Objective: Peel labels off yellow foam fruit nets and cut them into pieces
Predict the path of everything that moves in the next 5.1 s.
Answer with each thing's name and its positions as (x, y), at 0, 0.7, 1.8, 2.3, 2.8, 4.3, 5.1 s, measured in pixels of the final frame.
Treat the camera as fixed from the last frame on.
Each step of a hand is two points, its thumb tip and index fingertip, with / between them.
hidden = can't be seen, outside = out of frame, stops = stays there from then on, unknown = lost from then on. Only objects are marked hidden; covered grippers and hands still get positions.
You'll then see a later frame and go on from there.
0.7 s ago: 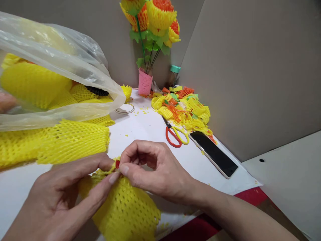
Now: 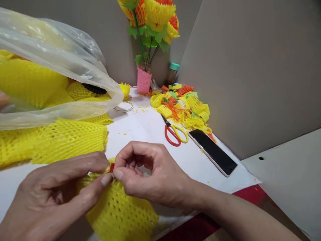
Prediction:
yellow foam fruit net with red label: (119, 206) (115, 210) (110, 212) (114, 210) (115, 211) (117, 210) (115, 213)
left hand: (105, 175)/(112, 168) (109, 175)/(117, 178) (114, 172)/(115, 184) (119, 171)/(124, 161) (116, 175)/(121, 172) (113, 174)/(120, 174) (110, 173)/(110, 185)
right hand: (113, 184)/(117, 174) (110, 185)/(124, 170) (109, 183)/(124, 175) (113, 174)/(119, 179) (110, 185)/(125, 179) (120, 172)/(124, 179) (119, 175)/(124, 177)

